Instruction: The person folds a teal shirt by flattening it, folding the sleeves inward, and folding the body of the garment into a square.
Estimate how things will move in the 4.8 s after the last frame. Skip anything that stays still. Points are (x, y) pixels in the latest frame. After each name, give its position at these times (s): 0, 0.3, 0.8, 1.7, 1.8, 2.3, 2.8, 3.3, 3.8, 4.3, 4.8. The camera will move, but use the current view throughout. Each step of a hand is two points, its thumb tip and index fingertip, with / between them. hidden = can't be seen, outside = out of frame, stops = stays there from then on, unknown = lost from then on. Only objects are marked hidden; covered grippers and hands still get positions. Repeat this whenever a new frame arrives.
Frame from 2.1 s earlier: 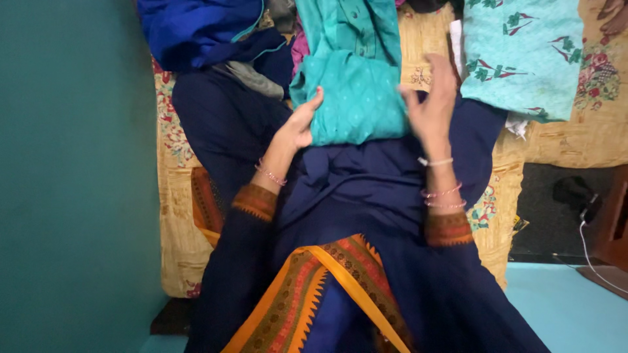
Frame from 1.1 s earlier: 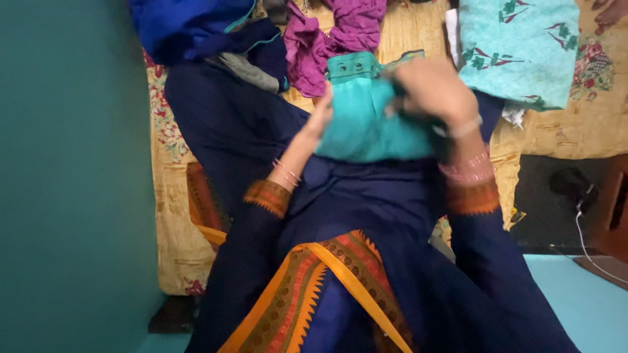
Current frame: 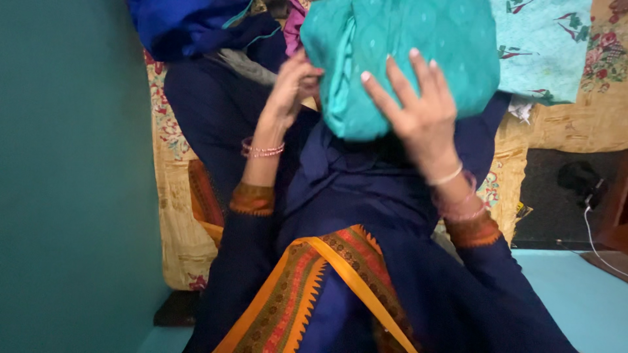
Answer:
teal shirt: (397, 64) (367, 104) (364, 114) (367, 110) (364, 108) (363, 106) (357, 97) (367, 91) (383, 53) (397, 48) (362, 25)
left hand: (316, 70)/(320, 53) (339, 81)/(344, 67) (346, 81)/(360, 58) (365, 98)/(366, 80) (362, 93)/(364, 78) (371, 92)/(370, 62) (375, 74)/(385, 28) (312, 66)/(292, 43) (341, 22)/outside (312, 27)/(349, 23) (283, 31)/outside
right hand: (388, 101)/(366, 78) (363, 154)/(345, 118) (381, 75)/(391, 64) (403, 72)/(426, 54) (409, 69)/(427, 55) (391, 84)/(394, 70) (388, 77)/(402, 56) (408, 75)/(422, 52) (438, 50)/(462, 22) (431, 55)/(448, 19) (445, 90)/(435, 57)

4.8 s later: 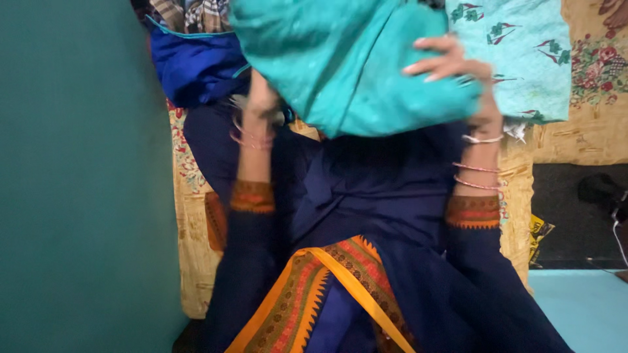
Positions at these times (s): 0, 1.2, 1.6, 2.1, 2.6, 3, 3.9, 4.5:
teal shirt: (358, 61) (358, 74) (362, 73) (354, 73) (348, 86) (352, 105) (359, 115) (351, 134)
left hand: (292, 70)/(286, 43) (311, 92)/(302, 80) (310, 54)/(309, 56) (314, 71)/(308, 55) (281, 168)/(287, 137) (350, 160)/(361, 124) (338, 204)/(337, 180) (321, 98)/(315, 72)
right hand: (435, 113)/(423, 85) (398, 88)/(399, 73) (414, 100)/(416, 87) (390, 85)/(406, 42) (395, 161)/(379, 137) (383, 213)/(371, 205) (451, 78)/(446, 66) (351, 103)/(345, 47)

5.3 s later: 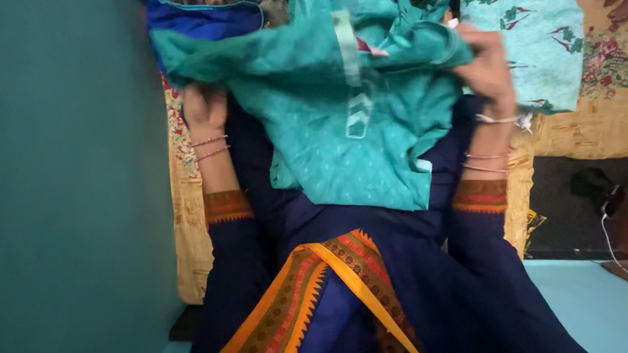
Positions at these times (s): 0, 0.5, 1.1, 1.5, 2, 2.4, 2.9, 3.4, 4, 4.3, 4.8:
teal shirt: (348, 103) (359, 105) (365, 107) (367, 108) (367, 115) (369, 109) (369, 103) (363, 104) (379, 100) (370, 97) (383, 92)
left hand: (205, 73)/(211, 63) (217, 45)/(197, 28) (319, 56)/(309, 19) (292, 76)/(284, 42) (337, 94)/(323, 54) (288, 79)/(286, 37) (268, 29)/(256, 11) (316, 42)/(302, 26) outside (296, 18)/(281, 9) (314, 41)/(308, 30)
right hand: (434, 61)/(437, 47) (454, 54)/(466, 21) (438, 95)/(437, 69) (486, 51)/(495, 42) (409, 81)/(413, 23) (448, 56)/(448, 44) (461, 84)/(461, 46) (411, 87)/(412, 42) (479, 89)/(468, 55) (427, 70)/(432, 46) (483, 71)/(484, 65)

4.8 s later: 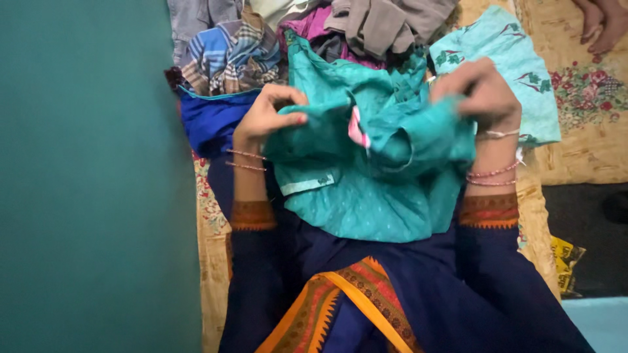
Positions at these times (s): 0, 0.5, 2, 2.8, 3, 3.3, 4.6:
teal shirt: (368, 147) (361, 158) (347, 125) (339, 133) (339, 133) (344, 135) (338, 135)
left hand: (308, 118)/(303, 110) (354, 93)/(346, 99) (256, 57)/(256, 47) (295, 81)/(284, 75) (295, 85)/(283, 79) (290, 86)/(277, 81) (268, 81)/(254, 77)
right hand: (443, 120)/(445, 115) (368, 85)/(374, 83) (440, 89)/(436, 77) (350, 97)/(356, 82) (365, 90)/(383, 66) (402, 83)/(393, 72) (356, 131)/(372, 74)

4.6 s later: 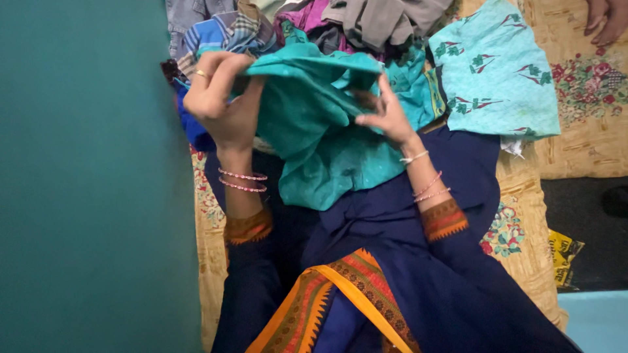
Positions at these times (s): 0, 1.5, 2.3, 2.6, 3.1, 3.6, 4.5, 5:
teal shirt: (339, 123) (336, 121) (350, 108) (357, 106) (337, 113) (355, 94) (358, 79) (365, 76)
left hand: (265, 64)/(250, 61) (303, 72)/(274, 79) (245, 85)/(228, 64) (256, 76)/(243, 74) (299, 51)/(293, 36) (307, 65)/(313, 26) (323, 63)/(316, 32) (371, 108)/(342, 78)
right hand: (357, 119)/(375, 58) (345, 91)/(367, 69) (519, 62)/(501, 47) (561, 39)/(583, 17) (321, 140)/(338, 75) (409, 52)/(400, 21) (389, 67)/(394, 45) unknown

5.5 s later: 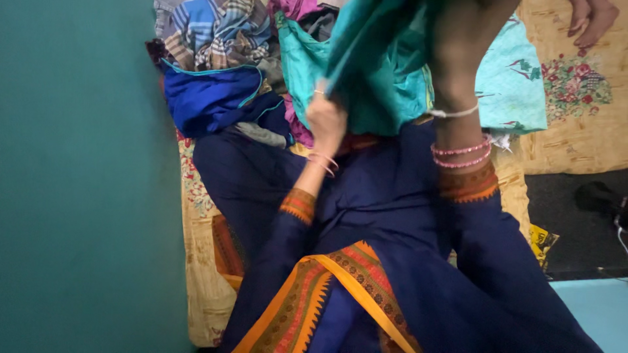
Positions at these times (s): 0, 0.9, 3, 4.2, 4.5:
teal shirt: (368, 64) (441, 43) (396, 81) (324, 104) (324, 108)
left hand: (338, 95)/(326, 79) (299, 50)/(275, 47) unknown
right hand: (454, 14)/outside (579, 70)/(620, 56) (595, 104)/(609, 99) (410, 114)/(425, 87) (429, 109)/(441, 92)

